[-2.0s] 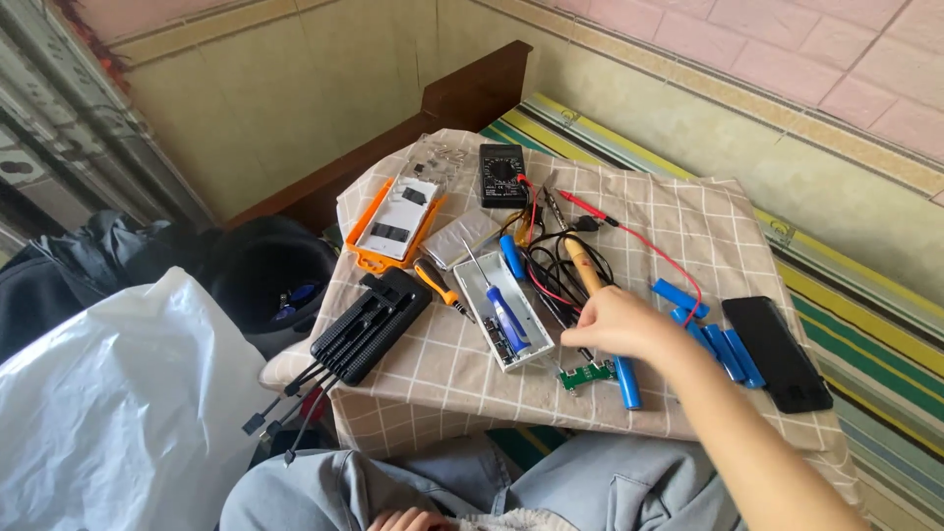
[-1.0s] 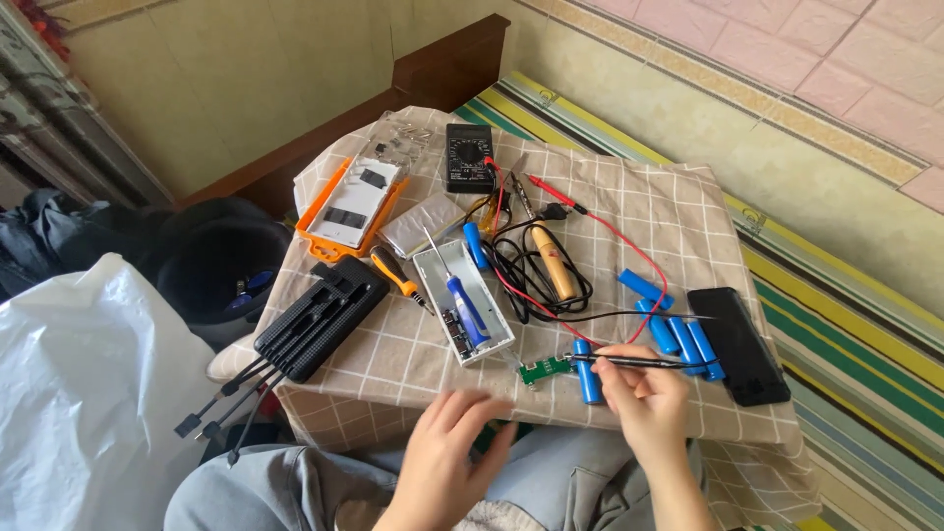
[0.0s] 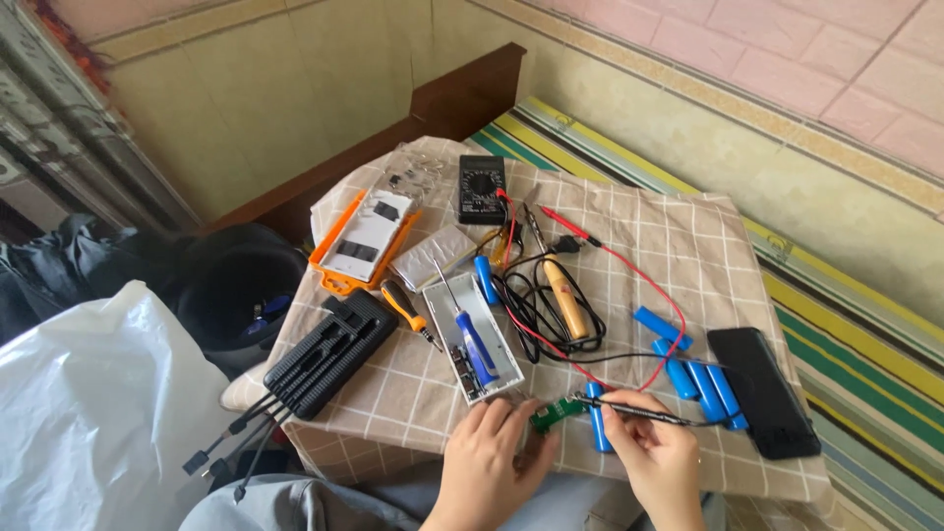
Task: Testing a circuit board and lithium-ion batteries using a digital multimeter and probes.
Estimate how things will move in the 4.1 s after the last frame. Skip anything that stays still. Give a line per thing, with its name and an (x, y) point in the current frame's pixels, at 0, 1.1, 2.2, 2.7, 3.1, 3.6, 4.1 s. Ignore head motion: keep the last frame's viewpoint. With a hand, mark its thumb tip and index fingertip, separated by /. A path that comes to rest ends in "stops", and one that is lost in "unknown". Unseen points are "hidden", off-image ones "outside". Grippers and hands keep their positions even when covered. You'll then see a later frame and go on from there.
black multimeter probe: (637, 412) (637, 403) (649, 399) (650, 400) (652, 399) (829, 429) (879, 471)
green circuit board: (558, 413) (553, 400) (565, 400) stops
left hand: (552, 437)/(537, 402) (538, 421)/(535, 401) (543, 424)/(545, 409) (540, 424)/(544, 410) stops
right hand: (605, 418)/(604, 401) (605, 409)/(606, 397) (614, 403)/(614, 393) (613, 406)/(612, 397) (619, 406)/(619, 394) (791, 422)/(784, 417) (852, 475)/(847, 447)

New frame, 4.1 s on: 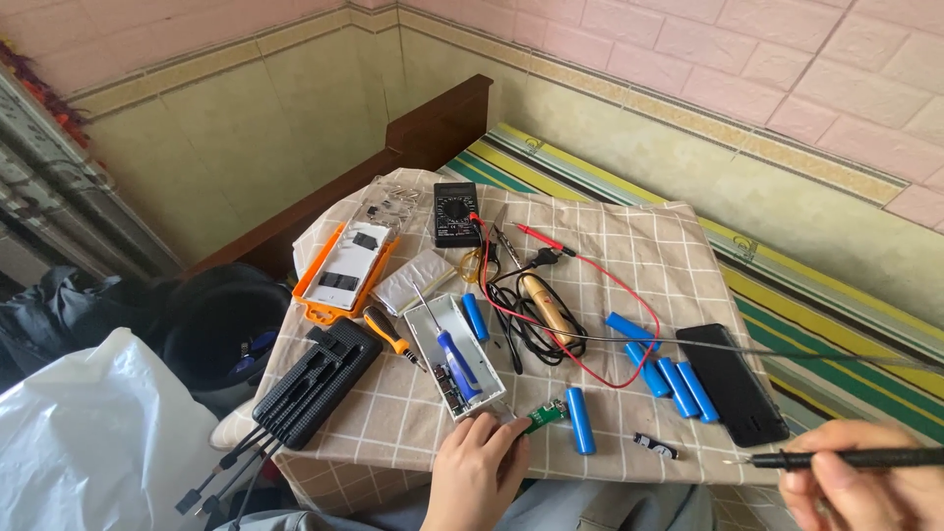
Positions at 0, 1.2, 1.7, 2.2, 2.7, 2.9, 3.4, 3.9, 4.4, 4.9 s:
black multimeter probe: (848, 459) outside outside outside outside outside outside (683, 497) (619, 430) (620, 412)
red multimeter probe: (544, 239) (544, 239) (543, 259) (626, 240) (621, 404) (565, 488) outside (657, 489) (624, 426) (625, 407)
green circuit board: (543, 416) hidden (596, 490) (596, 490) (596, 490) (596, 490) (596, 490) (596, 490) (575, 446) (572, 439)
left hand: (520, 445)/(527, 425) (630, 366)/(623, 352) (554, 269)/(556, 269) (618, 255)/(627, 242) (620, 401)/(613, 382) (569, 503)/(568, 484) outside (542, 496)/(516, 477) (536, 457)/(537, 424) (530, 454)/(535, 430)
right hand: (825, 465)/(816, 437) outside/(676, 517) unknown

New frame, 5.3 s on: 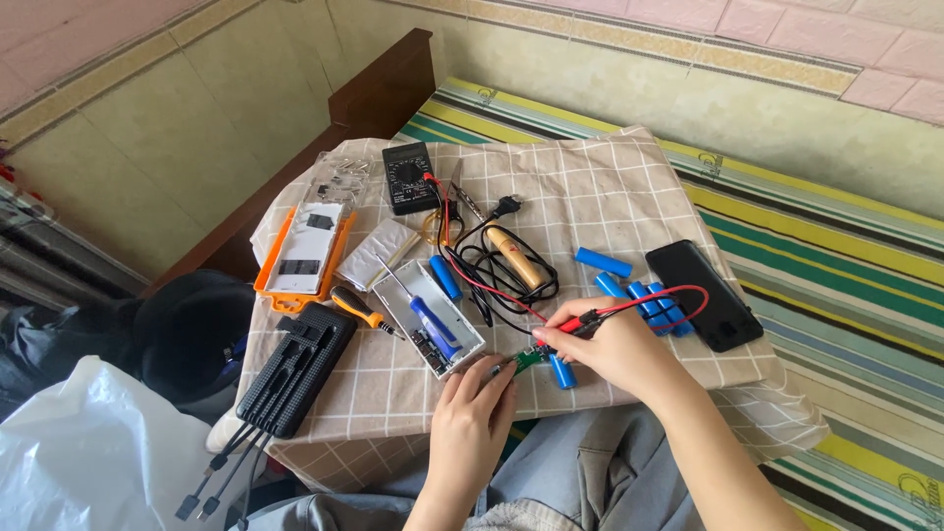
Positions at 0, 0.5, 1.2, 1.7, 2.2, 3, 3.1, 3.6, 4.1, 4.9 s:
green circuit board: (527, 360) (519, 358) (520, 357) (514, 362) (514, 363) (513, 366) (512, 365) (511, 365) (505, 362) (497, 346)

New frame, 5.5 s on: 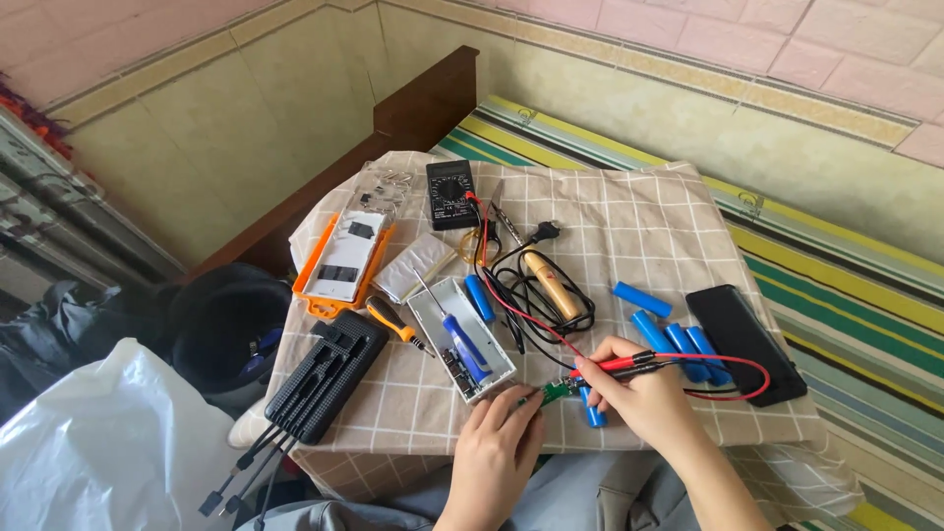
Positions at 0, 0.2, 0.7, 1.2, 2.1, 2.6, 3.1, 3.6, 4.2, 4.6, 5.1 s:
black multimeter probe: (627, 373) (623, 373) (617, 382) (620, 404) (621, 408) (621, 408) (619, 404) (627, 401) stops
red multimeter probe: (617, 364) (612, 363) (606, 372) (612, 395) (610, 396) (611, 394) (610, 392) (620, 389) stops
right hand: (580, 366)/(585, 379) (576, 368)/(582, 381) (569, 376)/(574, 381) (571, 392)/(573, 384) (571, 394)/(575, 381) (570, 392)/(576, 379) (573, 388)/(574, 377) (582, 382)/(582, 373) (589, 375)/(590, 386) (594, 370)/(593, 389) (597, 372)/(598, 395)

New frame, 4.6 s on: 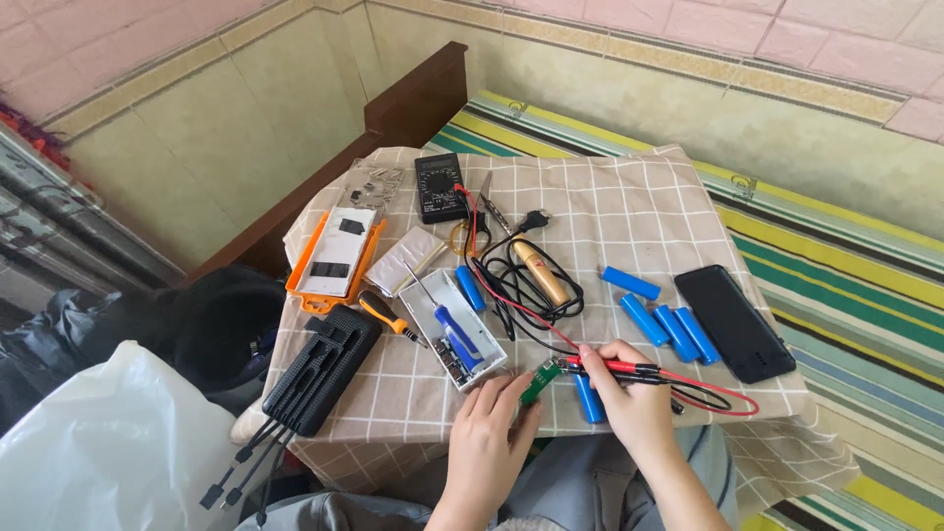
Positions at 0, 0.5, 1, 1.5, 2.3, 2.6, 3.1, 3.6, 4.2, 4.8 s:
black multimeter probe: (621, 376) (623, 379) (621, 388) (604, 388) (593, 428) (590, 423) (598, 427) (607, 436) stops
red multimeter probe: (615, 366) (617, 371) (610, 374) (595, 378) (589, 417) (590, 414) (600, 421) (598, 436) stops
left hand: (537, 411)/(529, 376) (536, 411)/(531, 378) (537, 412)/(527, 371) (529, 452)/(520, 405) (538, 457)/(535, 403) (538, 456)/(533, 401) (536, 459)/(523, 399) stops
right hand: (586, 353)/(586, 372) (589, 354)/(591, 378) (575, 372)/(581, 365) (564, 395)/(572, 374) (557, 424)/(562, 409) (554, 421)/(556, 404) (567, 423)/(564, 411) (580, 435)/(576, 421) stops

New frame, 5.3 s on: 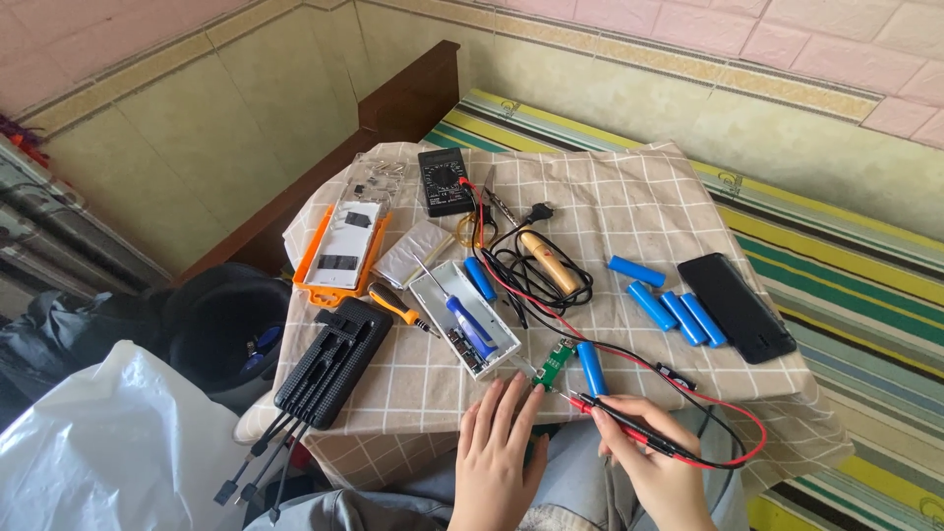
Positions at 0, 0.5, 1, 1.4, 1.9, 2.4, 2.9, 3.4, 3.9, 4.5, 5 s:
black multimeter probe: (627, 423) (648, 411) (630, 364) (628, 366) (626, 365) (608, 393) (594, 401) (599, 401) (599, 404) stops
red multimeter probe: (619, 428) (638, 415) (630, 373) (626, 375) (625, 372) (605, 400) (591, 405) (594, 406) (594, 410) stops
right hand: (597, 424)/(597, 407) (612, 408)/(613, 386) (601, 367)/(600, 345) (599, 369)/(601, 346) (600, 366)/(601, 345) (578, 393)/(582, 370) (565, 403)/(570, 385) (568, 400)/(570, 381) (570, 402)/(573, 386) (571, 405)/(573, 390) (569, 410)/(572, 392)

